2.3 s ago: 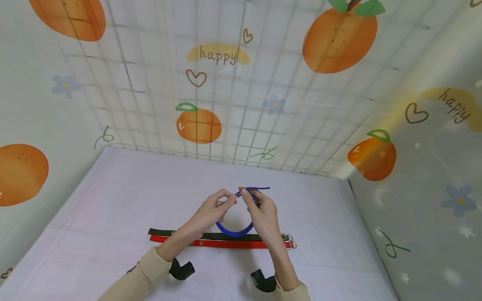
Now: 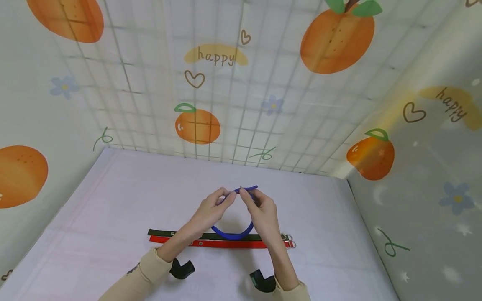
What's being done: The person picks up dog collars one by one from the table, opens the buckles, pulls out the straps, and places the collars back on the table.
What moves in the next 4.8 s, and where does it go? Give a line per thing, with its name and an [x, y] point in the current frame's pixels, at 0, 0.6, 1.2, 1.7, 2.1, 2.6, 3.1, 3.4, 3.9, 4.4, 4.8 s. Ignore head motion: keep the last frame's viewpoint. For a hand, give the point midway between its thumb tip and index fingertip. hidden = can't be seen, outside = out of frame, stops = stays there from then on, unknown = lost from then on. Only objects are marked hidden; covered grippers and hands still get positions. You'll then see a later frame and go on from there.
blue dog collar: [233, 237] [234, 238] [236, 241] [234, 243] [232, 242] [233, 243] [233, 244] [231, 244] [232, 245] [238, 239] [236, 227]
left hand: [250, 196] [251, 197] [248, 200] [251, 197] [247, 199] [251, 197] [248, 198] [246, 198] [246, 201] [233, 196] [209, 183]
right hand: [255, 190] [255, 192] [259, 188] [254, 191] [256, 190] [254, 192] [255, 191] [259, 190] [265, 186] [278, 187] [295, 190]

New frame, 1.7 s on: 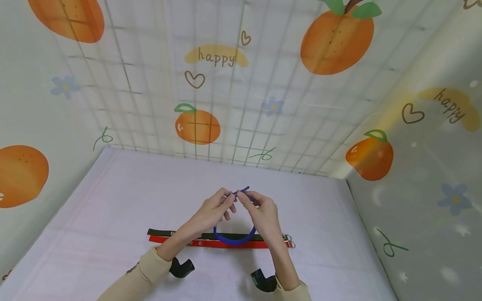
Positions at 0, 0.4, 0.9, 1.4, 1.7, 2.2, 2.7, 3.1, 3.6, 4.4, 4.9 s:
blue dog collar: [234, 242] [232, 242] [233, 243] [232, 244] [231, 244] [232, 245] [238, 239] [235, 227] [230, 210] [227, 213] [226, 221]
left hand: [251, 197] [246, 199] [251, 197] [248, 198] [246, 198] [246, 202] [233, 196] [209, 183] [191, 181] [192, 199] [183, 210]
right hand: [253, 191] [256, 190] [254, 192] [255, 191] [259, 190] [265, 186] [277, 187] [294, 190] [304, 191] [302, 207] [294, 215]

